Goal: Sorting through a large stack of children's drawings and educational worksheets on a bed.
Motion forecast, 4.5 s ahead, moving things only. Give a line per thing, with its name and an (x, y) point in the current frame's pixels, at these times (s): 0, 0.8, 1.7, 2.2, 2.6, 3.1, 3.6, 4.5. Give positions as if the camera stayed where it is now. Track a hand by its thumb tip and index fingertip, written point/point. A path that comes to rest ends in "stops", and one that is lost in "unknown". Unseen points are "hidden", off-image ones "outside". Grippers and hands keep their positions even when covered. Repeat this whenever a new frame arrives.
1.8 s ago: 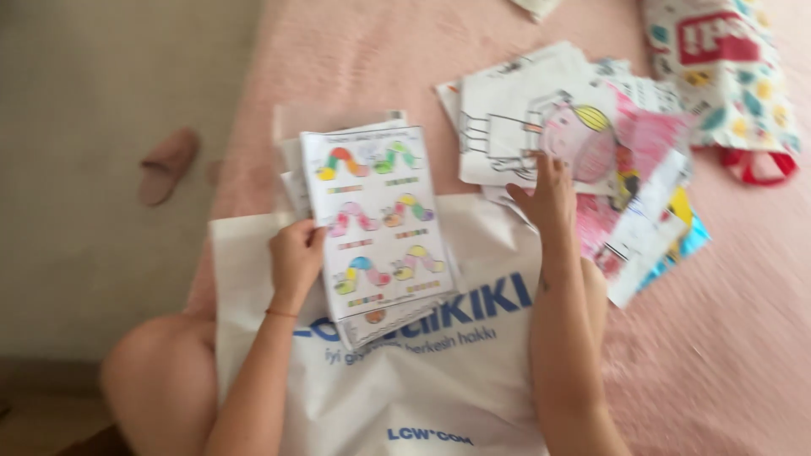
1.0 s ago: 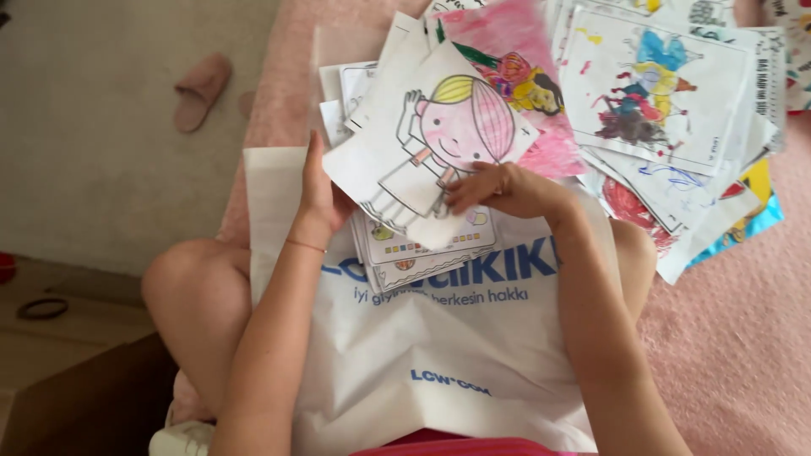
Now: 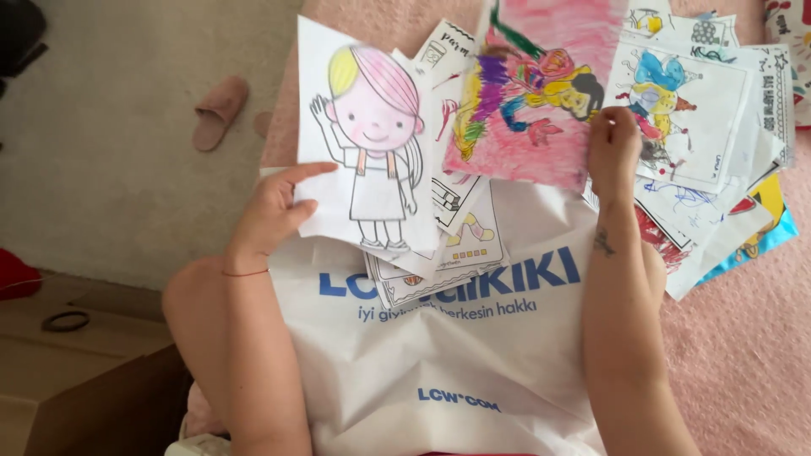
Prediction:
waving girl coloring page: (367, 139) hidden (310, 107) (383, 136) (347, 66) (402, 89) (354, 48) (433, 116)
pink painted figure picture: (532, 91) (371, 175) (322, 241) (331, 199) (339, 167) (368, 171) (302, 138) (397, 184)
magenta fingerprint worksheet: (446, 82) (446, 82) (431, 152) (422, 177) (452, 108) (402, 284) (357, 250) (400, 288)
girl with balloons worksheet: hidden hidden hidden (489, 131) (489, 131) (489, 131) (443, 180) hidden
left hand: (318, 211)/(341, 169) (326, 163)/(345, 168) (296, 170)/(268, 127) (329, 177)/(321, 150) (304, 164)/(296, 141) (324, 176)/(316, 154) (277, 153)/(263, 138) (360, 185)/(332, 152)
right hand: (597, 118)/(595, 122) (437, 192)/(438, 172) (500, 141)/(497, 136) (455, 162)/(450, 156) (509, 136)/(508, 134) (444, 175)/(442, 153) (467, 156)/(505, 156) (494, 129)/(496, 125)

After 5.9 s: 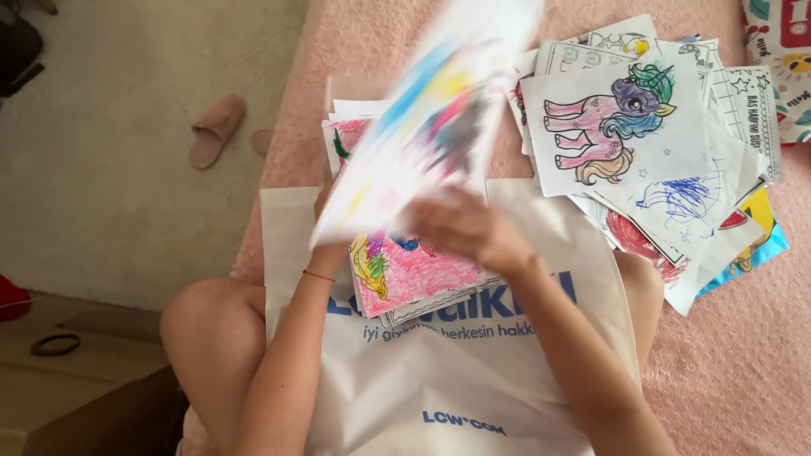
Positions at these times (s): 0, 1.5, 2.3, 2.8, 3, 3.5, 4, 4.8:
blue, yellow and black painting: (431, 120) (425, 262) hidden hidden hidden hidden hidden hidden
unicorn coloring page: (611, 124) (432, 142) (449, 193) (456, 188) (439, 260) hidden hidden hidden
blue pen scribble drawing: (678, 200) (678, 200) (699, 162) (612, 37) (442, 140) (442, 173) (489, 179) (485, 190)
UZUN-KISA worksheet booklet: hidden hidden hidden (670, 155) (670, 155) (670, 155) (654, 161) (698, 125)
scribbled line tracing worksheet: (577, 60) (577, 60) (577, 60) (577, 60) (577, 60) (577, 60) (577, 60) (629, 48)
left hand: (361, 193)/(365, 169) (324, 171)/(351, 159) (378, 199)/(353, 156) (369, 183)/(379, 170) (326, 170)/(371, 165) (375, 195)/(361, 163) (385, 195)/(379, 164) (370, 187)/(374, 170)
right hand: (442, 238)/(413, 229) (455, 240)/(435, 232) (562, 173)/(596, 143) (529, 174)/(508, 158) (457, 267)/(422, 270) (541, 204)/(547, 164) (647, 198)/(779, 185) (783, 166)/(796, 160)

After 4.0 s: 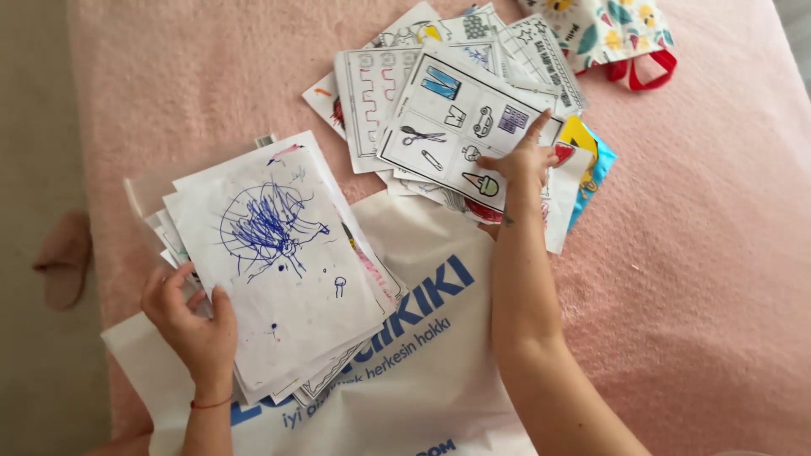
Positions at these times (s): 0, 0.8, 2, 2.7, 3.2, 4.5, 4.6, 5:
blue pen scribble drawing: (276, 260) (274, 285) hidden hidden hidden hidden hidden hidden
UZUN-KISA worksheet booklet: (463, 133) (462, 106) (255, 285) (271, 252) (272, 252) (191, 266) (186, 278) (197, 283)
scribbled line tracing worksheet: (374, 104) (359, 69) (296, 393) stops
left hand: (220, 290)/(191, 266) (197, 291)/(190, 274) (221, 299)/(162, 280) (347, 368)/(310, 292) (325, 349)/(307, 318) (274, 309)/(293, 296) (272, 303)/(290, 299) (269, 300)/(280, 298)
right hand: (476, 164)/(560, 113) (541, 109)/(548, 101) (334, 231)/(334, 216) (335, 204)/(325, 190) (334, 208)/(325, 201) (296, 272)/(266, 239) (292, 299)/(255, 278) (285, 301)/(262, 259)

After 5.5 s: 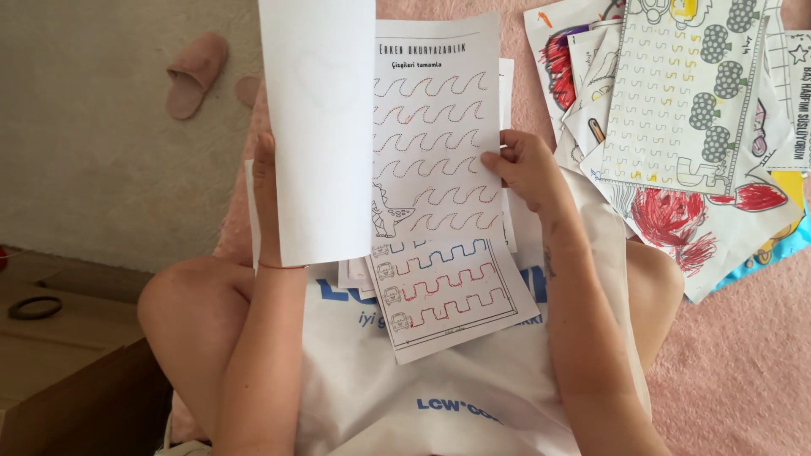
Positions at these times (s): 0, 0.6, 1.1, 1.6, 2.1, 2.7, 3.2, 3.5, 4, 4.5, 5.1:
UZUN-KISA worksheet booklet: (387, 133) (418, 128) (424, 138) (432, 136) (678, 57) (718, 68) (712, 65) (723, 62) (521, 79) (412, 130) (435, 122)
scribbled line tracing worksheet: (446, 281) (446, 281) (446, 281) (446, 281) (435, 244) (463, 252) (483, 270) (492, 302) (382, 149) (331, 76) hidden
number five tracing worksheet: (682, 91) (682, 91) (682, 91) (682, 91) (682, 91) (682, 91) (682, 91) (682, 91) (682, 91) (702, 65) (577, 70)
left hand: (324, 150)/(342, 162) (372, 169)/(354, 132) (371, 163)/(348, 124) (361, 153)/(362, 146) (381, 178)/(357, 137) (387, 188)/(380, 160) (428, 263)/(433, 241) (434, 304)/(479, 267) (345, 141)/(344, 129) (371, 161)/(349, 113) (404, 146)/(374, 88)
right hand: (484, 157)/(480, 148) (500, 125)/(489, 137) (477, 157)/(492, 156) (477, 145)/(522, 96) (655, 92)/(645, 68) (697, 81)/(680, 62) (693, 82)/(686, 65) (698, 82)/(678, 67) (556, 109)/(552, 116) (586, 93)/(617, 86) (504, 130)/(509, 107)

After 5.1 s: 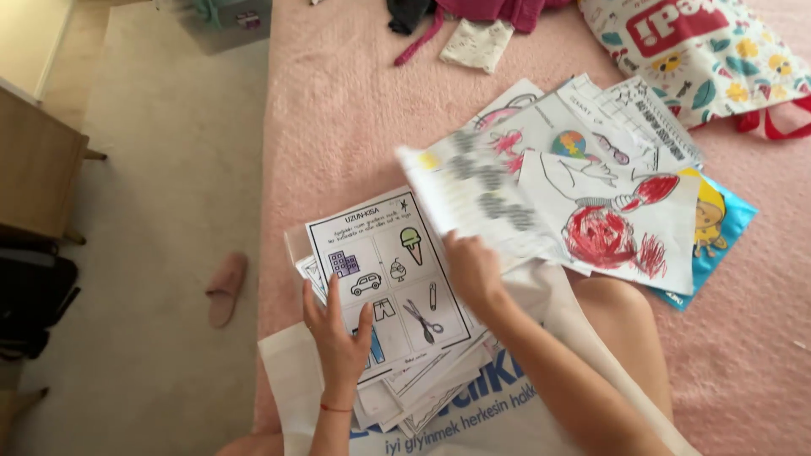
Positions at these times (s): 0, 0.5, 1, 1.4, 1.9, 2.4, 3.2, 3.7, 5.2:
number five tracing worksheet: (479, 203) (385, 280) (387, 288) (397, 293) hidden hidden hidden hidden hidden
red scribbled coloring page: (608, 222) (608, 222) (615, 209) (497, 220) (396, 261) (394, 262) (477, 189) (396, 281) hidden
puzzle heart friendship picture: (551, 142) (551, 142) (551, 142) (427, 160) (319, 327) (317, 323) (324, 301) (140, 328) (362, 295)
purple tooth coloring page: hidden hidden hidden hidden (323, 254) (315, 257) (287, 239) (263, 271) (314, 242)
bunch of assorted worksheets: (640, 120) (640, 120) (640, 120) (472, 133) (306, 218) (302, 221) (299, 217) (265, 274) (319, 221)
left hand: (370, 307)/(332, 277) (354, 311)/(340, 302) (360, 315)/(342, 298) (311, 302)/(333, 284) (281, 323)/(308, 304) (341, 328)/(338, 311) (296, 326)/(287, 309) (154, 369)/(147, 355) (262, 322)/(301, 294)
right hand: (458, 258)/(454, 239) (405, 298)/(408, 267) (522, 212)/(523, 179) (457, 247)/(430, 222) (467, 343)/(424, 340) (440, 261)/(458, 252) (515, 187)/(515, 196) (445, 261)/(447, 259) (452, 264)/(459, 264)

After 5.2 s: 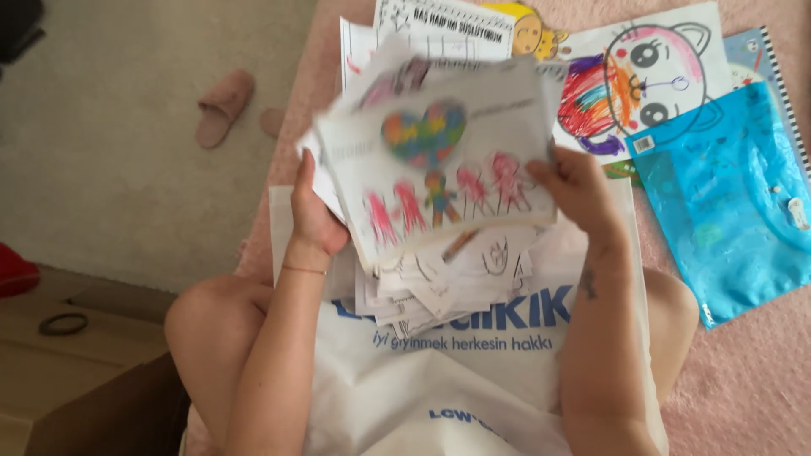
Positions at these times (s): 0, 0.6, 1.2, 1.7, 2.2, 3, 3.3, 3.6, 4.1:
puzzle heart friendship picture: (437, 165) (446, 171) (455, 160) (643, 53) (451, 171) hidden hidden hidden hidden
purple tooth coloring page: (393, 79) (417, 91) (399, 93) (403, 145) (408, 150) (414, 158) (420, 159) (425, 169) (672, 80)
bunch of assorted worksheets: (437, 44) (436, 56) (460, 60) (475, 139) (475, 121) (474, 89) (483, 105) (456, 123) (449, 167)
left hand: (307, 151)/(353, 137) (388, 199)/(385, 178) (396, 194)/(406, 177) (373, 193)/(366, 178) (203, 169)/(203, 140) (392, 196)/(391, 180) (409, 200)/(402, 177) (416, 219)/(413, 183) (389, 200)/(385, 182)
right hand: (527, 171)/(531, 174) (526, 168)/(547, 143) (518, 164)/(512, 174) (625, 127)/(624, 129) (492, 245)/(499, 276) (479, 204)/(501, 188) (459, 200)/(493, 173) (466, 193)/(486, 155) (648, 130)/(671, 123)

